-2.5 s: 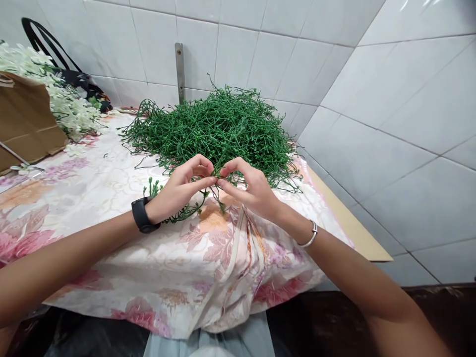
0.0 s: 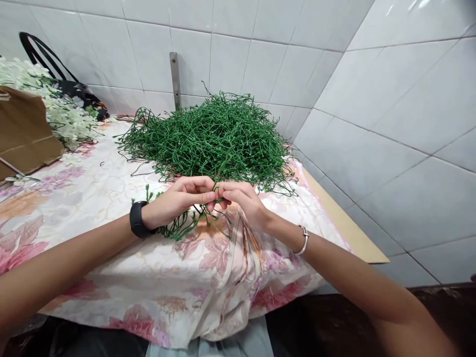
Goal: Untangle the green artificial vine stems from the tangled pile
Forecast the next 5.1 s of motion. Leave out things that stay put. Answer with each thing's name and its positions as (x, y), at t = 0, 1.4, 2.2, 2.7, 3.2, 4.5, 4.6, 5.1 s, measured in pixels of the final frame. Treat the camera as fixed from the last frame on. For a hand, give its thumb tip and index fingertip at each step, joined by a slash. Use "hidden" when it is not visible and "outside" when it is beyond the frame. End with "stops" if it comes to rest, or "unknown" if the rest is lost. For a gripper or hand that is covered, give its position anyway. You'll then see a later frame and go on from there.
green artificial vine stem: (195, 213) (195, 214) (195, 222) (196, 218) (192, 222) (182, 202) (180, 201) (185, 207)
left hand: (217, 195)/(216, 199) (219, 198)/(220, 194) (221, 209)/(217, 212) (215, 207)/(219, 214) (218, 210)/(214, 222) (198, 161)/(206, 156) (197, 161)/(207, 156) (208, 180)/(221, 171)
right hand: (222, 193)/(221, 205) (227, 180)/(235, 197) (225, 197)/(235, 203) (221, 188)/(232, 204) (222, 191)/(242, 205) (246, 151)/(236, 150) (237, 160)/(230, 158) (215, 196)/(211, 194)

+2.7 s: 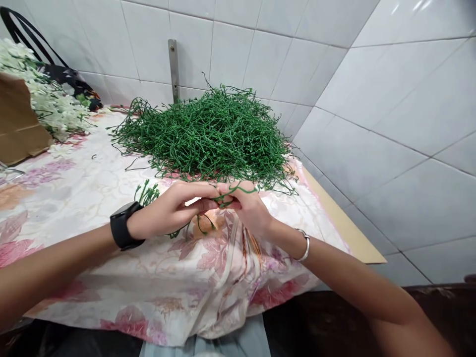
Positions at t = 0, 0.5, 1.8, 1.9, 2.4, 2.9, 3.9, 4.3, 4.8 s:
green artificial vine stem: (195, 216) (191, 220) (180, 199) (178, 198) (184, 204) (185, 206) (187, 207) (188, 207) (186, 216)
left hand: (215, 205)/(219, 212) (218, 208)/(215, 221) (198, 156)/(207, 151) (197, 156)/(207, 150) (209, 176)/(222, 166) (214, 189)/(211, 174) (213, 186)/(212, 178) (214, 189)/(208, 182) (214, 197)/(204, 195)
right hand: (222, 185)/(233, 202) (223, 188)/(243, 203) (250, 146)/(239, 145) (239, 156)/(231, 154) (215, 194)/(211, 191) (219, 191)/(224, 190) (221, 179)/(216, 178) (218, 182)/(214, 185) (217, 191)/(214, 198)

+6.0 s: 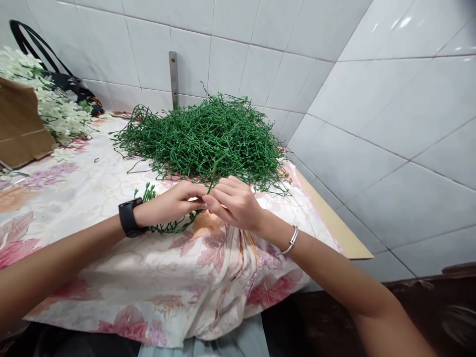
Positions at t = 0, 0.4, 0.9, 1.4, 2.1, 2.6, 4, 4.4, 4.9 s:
green artificial vine stem: (186, 218) (190, 223) (189, 223) (187, 203) (186, 201) (187, 202) (184, 204) (184, 206) (184, 217)
left hand: (209, 202)/(204, 211) (214, 214)/(209, 223) (216, 215)/(211, 224) (210, 184)/(213, 185) (209, 183)/(211, 170) (209, 181)/(210, 178) (206, 175)/(210, 175) (206, 174)/(205, 176) (214, 185)/(211, 190)
right hand: (206, 199)/(215, 205) (212, 192)/(224, 213) (221, 178)/(239, 201) (273, 145)/(259, 162) (221, 180)/(218, 172) (219, 182)/(215, 179) (221, 181)/(213, 184) (218, 186)/(209, 189) (218, 190)/(217, 204)

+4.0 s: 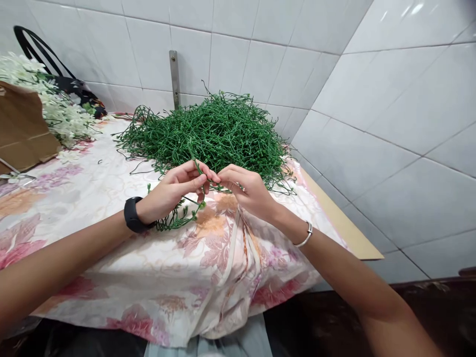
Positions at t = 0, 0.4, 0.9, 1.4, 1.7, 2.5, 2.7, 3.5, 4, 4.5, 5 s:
green artificial vine stem: (186, 205) (186, 207) (187, 218) (189, 218) (188, 216) (183, 214) (183, 211) (187, 226) (201, 192) (245, 71) (178, 206)
left hand: (208, 176)/(212, 176) (208, 175)/(208, 176) (216, 186)/(214, 191) (215, 185)/(214, 189) (210, 179)/(211, 182) (206, 174)/(203, 182) (203, 166)/(204, 173) (222, 202)/(221, 205) (213, 185)/(219, 184) (203, 169)/(206, 178) (186, 141)/(213, 149)
right hand: (223, 181)/(215, 184) (220, 186)/(211, 190) (220, 190)/(219, 205) (221, 186)/(225, 202) (223, 181)/(223, 196) (251, 165)/(266, 186) (269, 145)/(271, 173) (216, 193)/(217, 186) (246, 128)/(250, 128) unknown

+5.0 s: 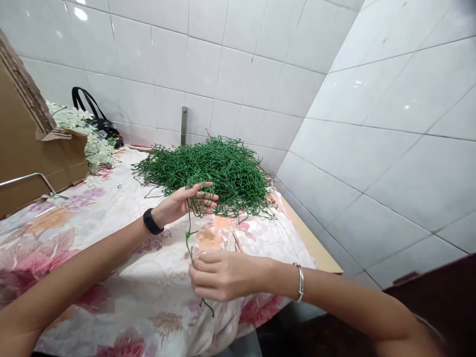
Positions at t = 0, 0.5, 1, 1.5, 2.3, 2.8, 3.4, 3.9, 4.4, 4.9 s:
green artificial vine stem: (190, 223) (187, 146) hidden hidden hidden hidden hidden hidden hidden hidden
green artificial vine stem: hidden hidden hidden (219, 197) (212, 206) (218, 201) (225, 176) (235, 164) (213, 195) (202, 213)
left hand: (198, 179)/(214, 184) (197, 165)/(203, 148) (212, 202)/(219, 191) (200, 191)/(204, 188) (207, 197)/(208, 195) (208, 208)/(208, 193) (194, 178)/(205, 164) (190, 154)/(200, 152) (223, 185)/(224, 184) (213, 208)/(211, 207)
right hand: (202, 286)/(204, 285) (231, 262)/(225, 257) (233, 208)/(225, 206) (237, 196)/(235, 194) (227, 207)/(226, 203) (239, 191)/(238, 190) (255, 174)/(252, 175) (267, 159)/(261, 160) (227, 182)/(225, 183) (219, 203)/(217, 208)

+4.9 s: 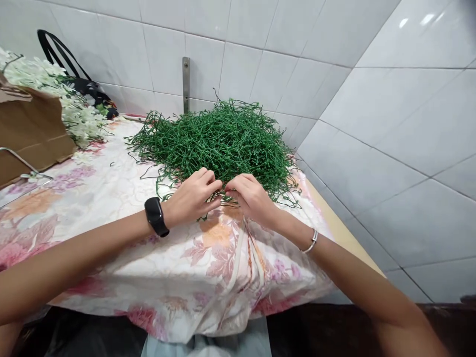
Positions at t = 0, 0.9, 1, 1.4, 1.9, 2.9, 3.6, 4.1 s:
green artificial vine stem: (208, 201) (211, 207) (212, 208) (214, 212) (201, 224) (209, 208) (213, 207) (210, 204)
left hand: (222, 195)/(220, 193) (227, 206)/(219, 207) (227, 205)/(219, 207) (228, 211)/(231, 209) (228, 213)/(239, 199) (222, 205)/(232, 179) (224, 212)/(238, 180) (220, 204)/(230, 192)
right hand: (229, 190)/(227, 195) (231, 198)/(235, 209) (230, 200)/(235, 210) (237, 197)/(241, 212) (267, 169)/(263, 192) (235, 199)/(232, 199) (233, 210)/(238, 208) (231, 204)/(233, 197)

